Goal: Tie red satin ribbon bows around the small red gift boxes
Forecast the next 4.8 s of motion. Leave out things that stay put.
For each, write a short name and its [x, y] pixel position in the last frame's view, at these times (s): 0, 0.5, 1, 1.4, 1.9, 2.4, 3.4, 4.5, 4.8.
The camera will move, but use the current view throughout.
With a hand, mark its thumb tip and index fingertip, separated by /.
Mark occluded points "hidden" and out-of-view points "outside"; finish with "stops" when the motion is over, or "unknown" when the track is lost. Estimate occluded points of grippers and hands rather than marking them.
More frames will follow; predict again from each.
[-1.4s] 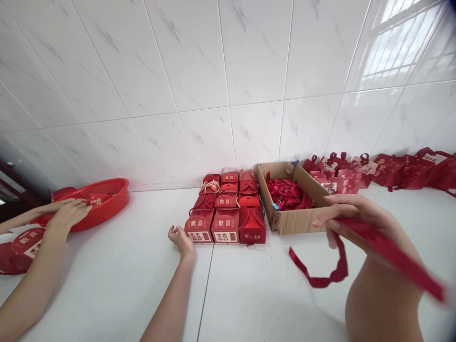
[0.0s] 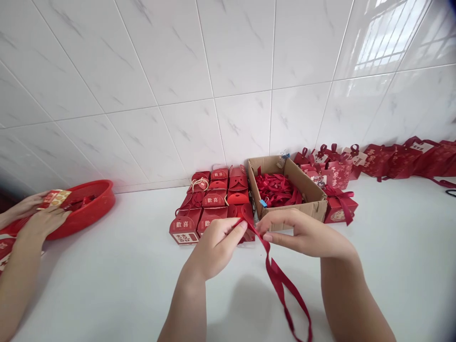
red satin ribbon: [278, 280] [274, 253] [275, 282] stops
small dark red gift box: [244, 224] [244, 224] [244, 227] [252, 251] [261, 253] [260, 253] stops
left hand: [247, 221]/[240, 246] [239, 208]/[239, 218] [247, 227]/[238, 217] [257, 255]/[245, 237] [263, 252]/[256, 238] [255, 244]/[244, 239] [253, 240]/[254, 243] [251, 239]/[253, 242] [248, 233]/[252, 235]
right hand: [266, 236]/[259, 236] [267, 210]/[269, 222] [267, 213]/[286, 223] [269, 226]/[285, 231] [270, 228]/[288, 233] [272, 229]/[288, 233] [271, 233]/[285, 240] [264, 236]/[276, 240] [262, 233]/[271, 236]

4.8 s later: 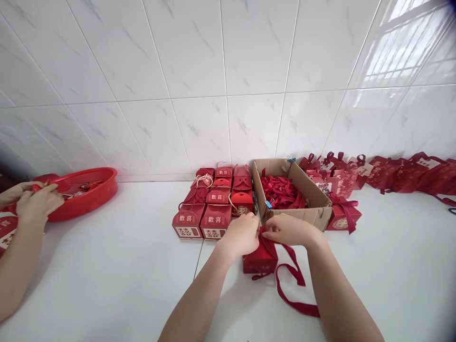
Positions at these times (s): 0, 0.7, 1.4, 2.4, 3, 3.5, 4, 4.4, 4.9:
red satin ribbon: [279, 282] [275, 247] [273, 245] [270, 245] [270, 245] [269, 245] [269, 245] [267, 244] [255, 233]
left hand: [253, 231]/[257, 234] [258, 245]/[246, 245] [248, 235]/[249, 223] [247, 240]/[246, 223] stops
right hand: [266, 233]/[275, 237] [334, 200]/[326, 202] [255, 224]/[258, 223] [251, 228]/[252, 227] [255, 230]/[253, 232] [249, 229]/[252, 232] [248, 231]/[249, 233] [253, 226]/[255, 229] [282, 248]/[275, 240]

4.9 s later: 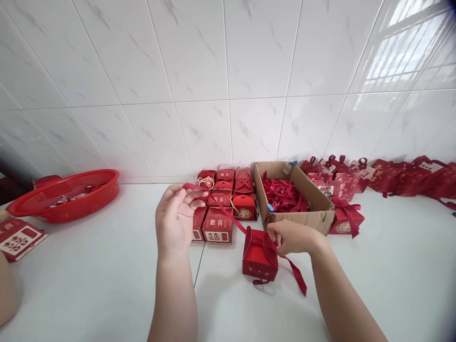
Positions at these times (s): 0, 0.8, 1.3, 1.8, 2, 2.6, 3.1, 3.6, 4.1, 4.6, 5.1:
red satin ribbon: [258, 237] [233, 231] [235, 231] [247, 234] [246, 238] [246, 254] [247, 256] [251, 255] [251, 253] [252, 253] [248, 251]
small dark red gift box: [260, 256] [250, 252] [249, 252] [249, 253] [249, 258] [249, 277] [247, 279] [252, 275] [252, 273] [252, 274] [248, 271]
left hand: [186, 191]/[188, 190] [164, 200]/[168, 199] [200, 197]/[202, 196] [207, 202]/[201, 191] [205, 201]/[195, 192] [225, 213]/[219, 202] [241, 218]/[240, 203] [240, 218]/[236, 204] [240, 216]/[236, 200] stops
right hand: [285, 252]/[278, 244] [270, 245]/[271, 237] [272, 224]/[267, 221] [274, 207]/[273, 213] [281, 207]/[275, 207] [290, 206]/[290, 213] [285, 203]/[283, 210] [283, 202]/[274, 208] [283, 201]/[269, 183] [287, 206]/[295, 207] [293, 211]/[301, 211]

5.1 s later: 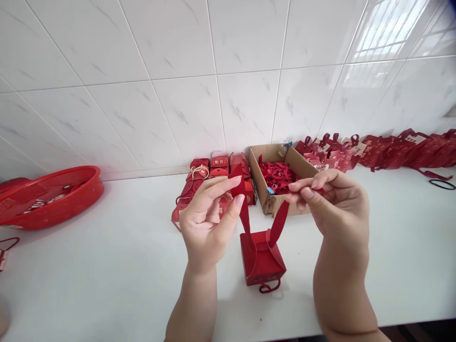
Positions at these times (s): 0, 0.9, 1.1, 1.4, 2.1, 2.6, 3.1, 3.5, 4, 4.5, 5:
red satin ribbon: [259, 237] [260, 238] [261, 238] [263, 240] [264, 240] [265, 240] [268, 209] [270, 204] [266, 203] [264, 202] [262, 204]
left hand: [242, 201]/[239, 181] [243, 203]/[245, 186] [248, 205]/[252, 192] [246, 203]/[249, 188] [249, 205]/[252, 190] [250, 207]/[253, 190] [264, 208]/[268, 208] [263, 206]/[268, 197] [258, 200]/[256, 186] [256, 199]/[260, 199] [258, 199]/[259, 213]
right hand: [303, 190]/[313, 189] [326, 189]/[329, 183] [333, 186]/[334, 181] [335, 187]/[336, 180] [331, 186]/[332, 180] [332, 183]/[335, 179] [272, 193]/[270, 194] [265, 196]/[260, 197] [267, 197]/[264, 215] [266, 191]/[261, 202] [270, 202]/[263, 206]

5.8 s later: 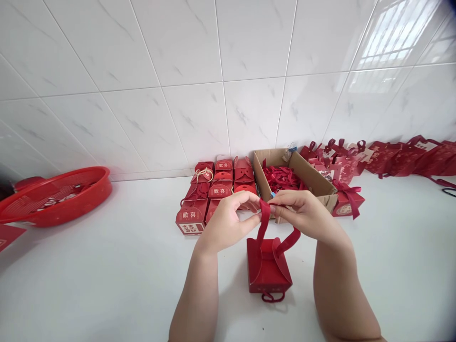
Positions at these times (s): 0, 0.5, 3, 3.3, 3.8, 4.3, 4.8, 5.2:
red satin ribbon: [265, 214] [263, 219] [280, 275] [280, 275] [273, 254] [274, 261] [276, 266] [275, 277]
small dark red gift box: [269, 267] [277, 290] [281, 294] [281, 294] [276, 280] [277, 285] [278, 291] [277, 303]
left hand: [261, 214]/[266, 209] [252, 213]/[262, 214] unknown
right hand: [269, 208]/[264, 215] [279, 213]/[268, 208] unknown

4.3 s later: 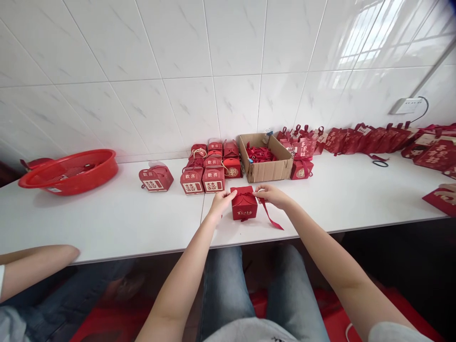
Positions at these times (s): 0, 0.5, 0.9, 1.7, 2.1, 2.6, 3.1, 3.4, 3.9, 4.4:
small dark red gift box: [244, 204] [245, 206] [243, 210] [244, 214] [244, 214] [242, 214] [244, 217] stops
left hand: [236, 191]/[236, 194] [238, 196]/[231, 202] [237, 201]/[227, 206] [250, 192]/[248, 194] [242, 189]/[239, 191] [233, 201]/[228, 211] [243, 191]/[241, 200] [249, 182]/[250, 176] [240, 198]/[237, 203] [242, 202]/[241, 198]
right hand: [251, 193]/[256, 195] [257, 193]/[260, 190] [263, 207]/[264, 209] [250, 197]/[249, 193] [247, 196]/[247, 199] [249, 198]/[249, 201] [247, 203]/[244, 206] [244, 201]/[246, 210] [244, 200]/[248, 196] [244, 201]/[243, 200]

